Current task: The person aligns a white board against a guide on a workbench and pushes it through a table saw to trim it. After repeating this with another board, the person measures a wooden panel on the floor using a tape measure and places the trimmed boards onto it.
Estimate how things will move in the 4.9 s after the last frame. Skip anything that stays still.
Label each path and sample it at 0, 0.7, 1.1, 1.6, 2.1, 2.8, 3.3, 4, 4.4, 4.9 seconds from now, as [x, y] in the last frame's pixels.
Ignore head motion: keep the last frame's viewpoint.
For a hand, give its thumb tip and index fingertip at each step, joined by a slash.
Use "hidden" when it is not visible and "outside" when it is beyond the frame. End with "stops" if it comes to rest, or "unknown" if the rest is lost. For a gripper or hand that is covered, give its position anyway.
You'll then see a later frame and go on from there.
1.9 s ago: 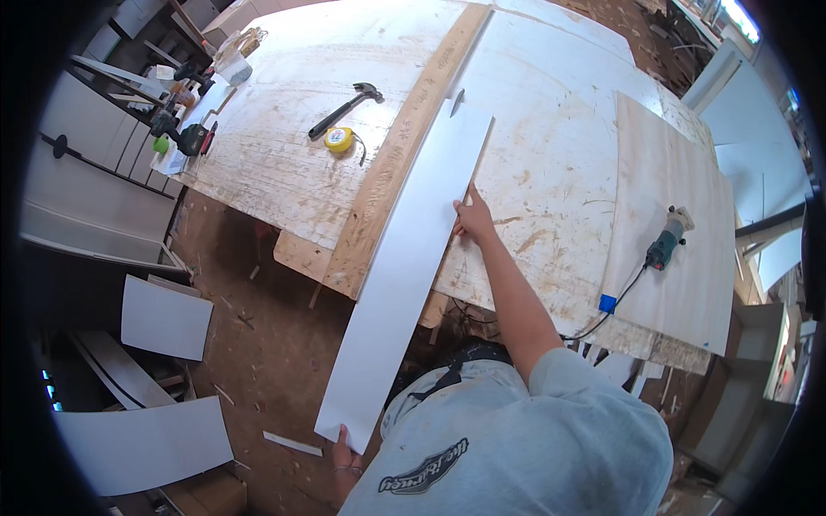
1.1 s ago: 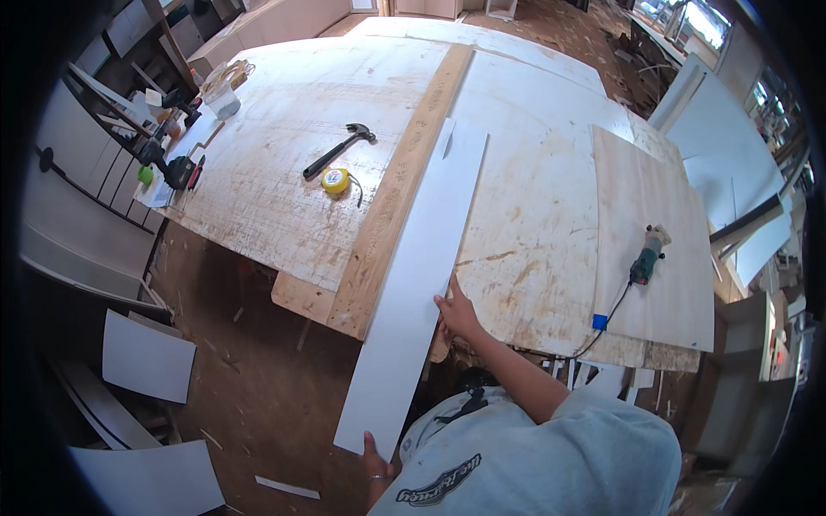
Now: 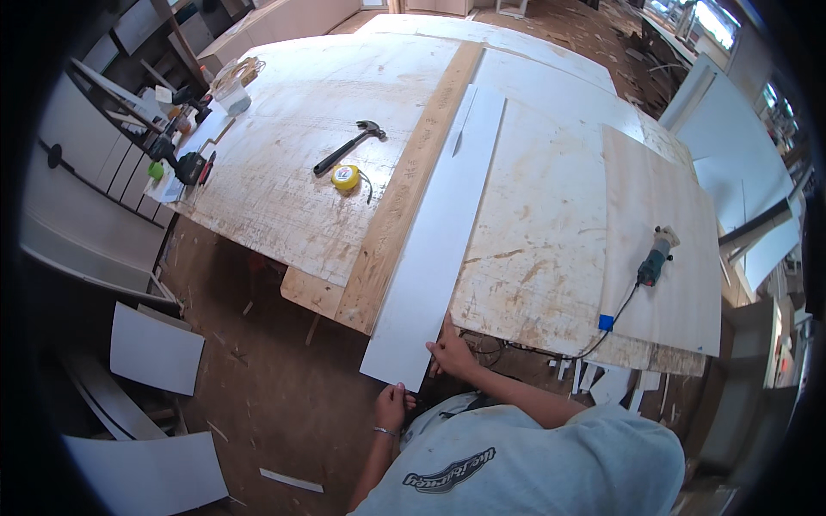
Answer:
long white board: [441, 226] [470, 156] [473, 142] [476, 132] [486, 107] [491, 98] [488, 101] [540, 103] [542, 107] [542, 99]
thin white-faced wood strip: hidden hidden hidden hidden hidden hidden [445, 112] [440, 104] [447, 85] [409, 56]
left hand: [399, 382]/[408, 392] [435, 271]/[443, 286] [443, 239]/[450, 255] [343, 242]/[347, 253] [426, 67]/[418, 71] [480, 101]/[465, 97] [473, 108]/[461, 101] [465, 100]/[466, 85] [469, 87]/[476, 71] [441, 56]/[446, 41]
right hand: [432, 344]/[455, 311] [463, 232]/[480, 209] [468, 216]/[478, 196] [461, 249]/[462, 234] [471, 212]/[471, 198] [478, 185]/[480, 172] [482, 176]/[483, 165] [537, 155]/[554, 143] stops

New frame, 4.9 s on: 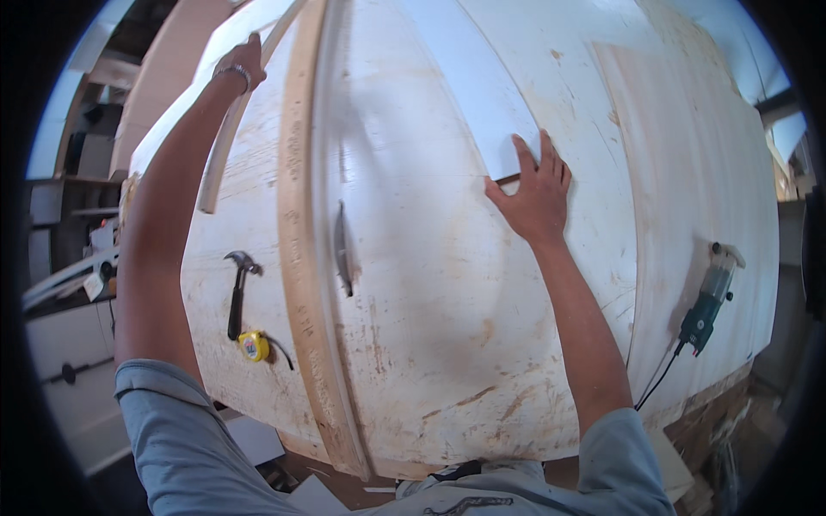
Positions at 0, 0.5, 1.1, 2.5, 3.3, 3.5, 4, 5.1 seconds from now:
long white board: [458, 52] [514, 111] [464, 369] [394, 436] [384, 412] [385, 401] [375, 367] [363, 317]
thin white-faced wood strip: [249, 75] [237, 145] stops
left hand: [257, 74]/[251, 46] [254, 359]/[245, 344] [426, 504]/[412, 489] outside [407, 508]/[409, 500] [406, 503]/[409, 495] [391, 474]/[398, 461] [392, 450]/[404, 454]
right hand: [493, 180]/[522, 138] [524, 340]/[568, 306] [482, 439]/[488, 414] [397, 407]/[403, 373] [407, 452]/[412, 425] [406, 448]/[414, 419] [394, 374]/[400, 341] [407, 431]/[410, 398]

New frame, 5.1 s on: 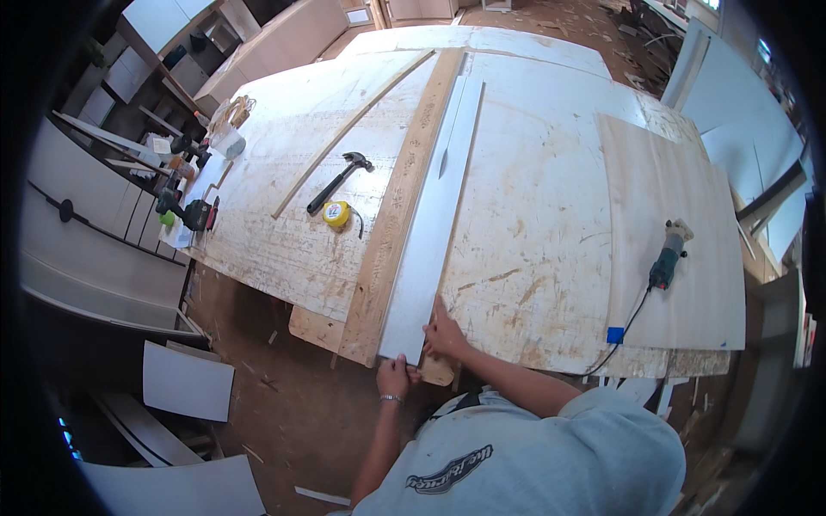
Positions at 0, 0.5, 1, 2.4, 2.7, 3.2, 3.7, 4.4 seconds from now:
long white board: [436, 209] [447, 160] [456, 135] [464, 116] [464, 115] [464, 113] [507, 101] [534, 116]
thin white-faced wood strip: hidden hidden hidden hidden hidden [429, 128] [429, 126] [420, 99]
left hand: [399, 355]/[406, 368] [412, 281]/[420, 298] [416, 251]/[419, 262] [459, 108]/[442, 105] [464, 108]/[445, 102] [461, 105]/[451, 105] [449, 117]/[450, 97] [443, 90]/[452, 78]
right hand: [424, 330]/[438, 297] [437, 280]/[440, 266] [444, 253]/[447, 242] [457, 209]/[455, 198] [457, 202]/[456, 191] [458, 195]/[457, 185] [509, 145]/[518, 135] [538, 147]/[548, 137]

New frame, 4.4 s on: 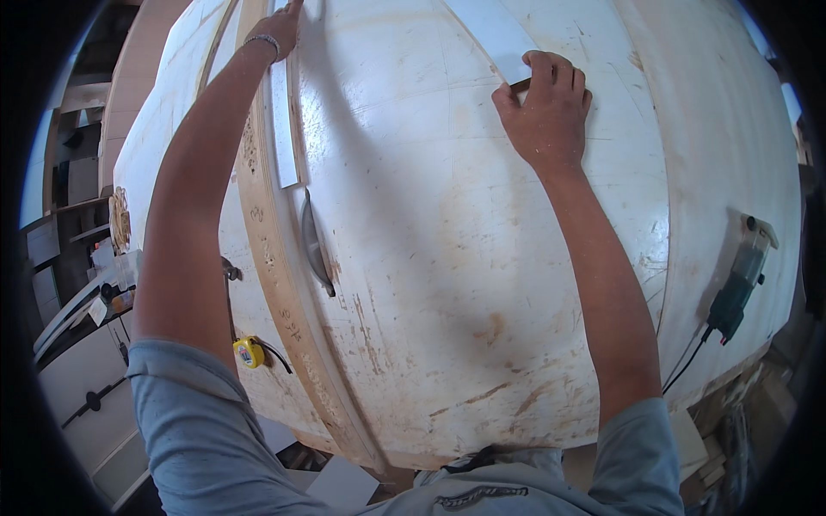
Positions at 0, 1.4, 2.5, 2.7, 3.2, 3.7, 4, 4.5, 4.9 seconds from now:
long white board: [480, 15] outside [458, 379] [447, 390] [404, 443] [394, 425] [389, 420] [386, 412] [387, 412]
thin white-faced wood strip: [281, 45] [154, 141] [190, 199] stops
left hand: [289, 29]/outside [137, 169]/[132, 151] [435, 499]/[422, 484] outside/[398, 506] outside/[424, 515] [425, 507]/[426, 502] [424, 503]/[424, 499] [422, 497]/[425, 495] [419, 496]/[423, 493]
right hand: [511, 88]/[531, 59] [525, 90]/[534, 54] [482, 452]/[478, 423] [497, 390]/[507, 359] [400, 428]/[404, 402] [387, 419]/[390, 393] [382, 401]/[384, 373] [375, 383]/[377, 354] [383, 396]/[383, 374]

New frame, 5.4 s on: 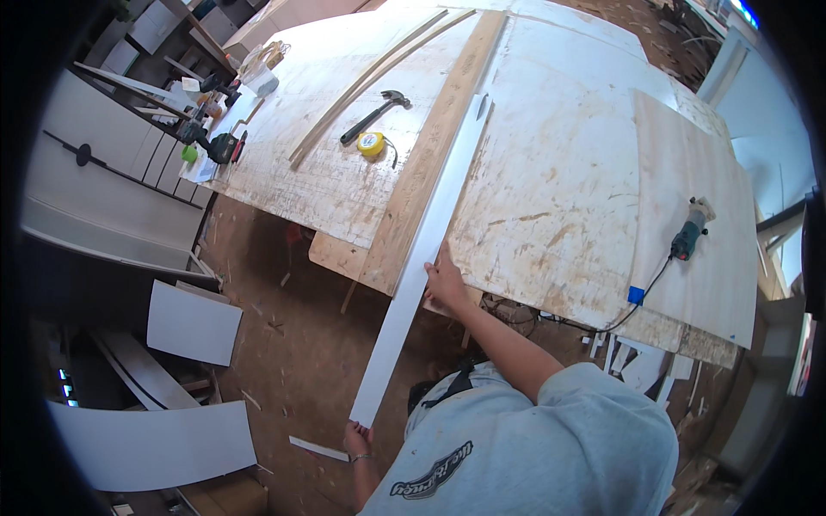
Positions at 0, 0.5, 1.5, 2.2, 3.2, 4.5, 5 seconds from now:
long white board: [423, 254] [433, 221] [455, 168] [475, 119] [489, 85] [494, 74] [494, 67]
left hand: [351, 422]/[358, 421] [372, 383]/[378, 384] [392, 318]/[400, 314] [424, 238]/[427, 237] [445, 175]/[448, 168] [456, 148]/[454, 149] [430, 106]/[429, 106]
right hand: [428, 266]/[448, 241] [446, 211]/[463, 189] [442, 228]/[460, 203] [449, 239]/[451, 224] [470, 176]/[478, 178] [476, 155]/[485, 156] [477, 149]/[488, 153]

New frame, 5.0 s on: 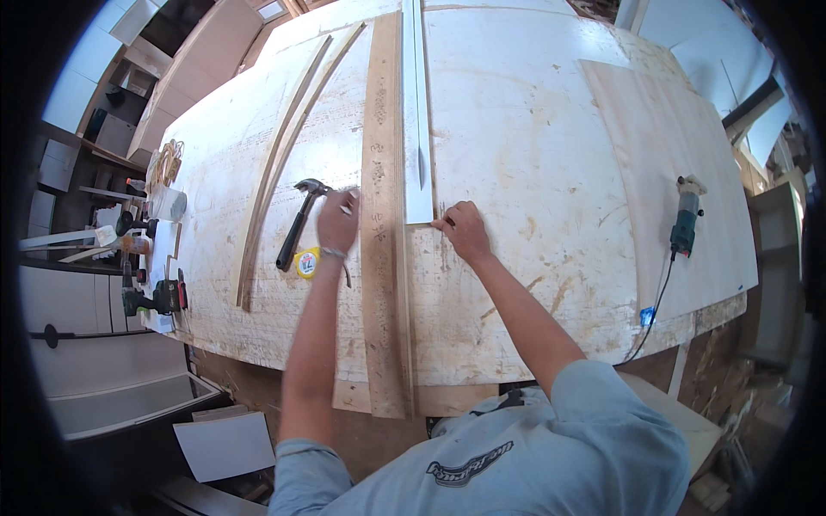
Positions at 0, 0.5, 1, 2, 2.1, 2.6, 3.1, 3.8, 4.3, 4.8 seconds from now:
long white board: [416, 101] [415, 108] [417, 107] [421, 97] [420, 95] [432, 82] [453, 68] [520, 96] [509, 80] [510, 73]
thin white-faced wood strip: hidden hidden hidden [412, 97] [411, 95] [408, 91] [410, 87] [402, 60] [400, 46] [286, 118]
left hand: [360, 197]/[358, 195] [404, 99]/[403, 97] [402, 95]/[404, 90] [416, 89]/[410, 82] [415, 89]/[411, 84] [411, 91]/[406, 89] [421, 96]/[407, 79] [417, 69]/[406, 48] [391, 71]/[395, 65] [238, 207]/[237, 192]
right hand: [435, 223]/[449, 221] [439, 228]/[450, 225] [437, 225]/[451, 225] [437, 202]/[451, 204] [436, 199]/[451, 202] [483, 142]/[489, 134] [468, 139]/[483, 120] [562, 170]/[568, 155] [562, 169]/[568, 155] [570, 195]/[580, 181]

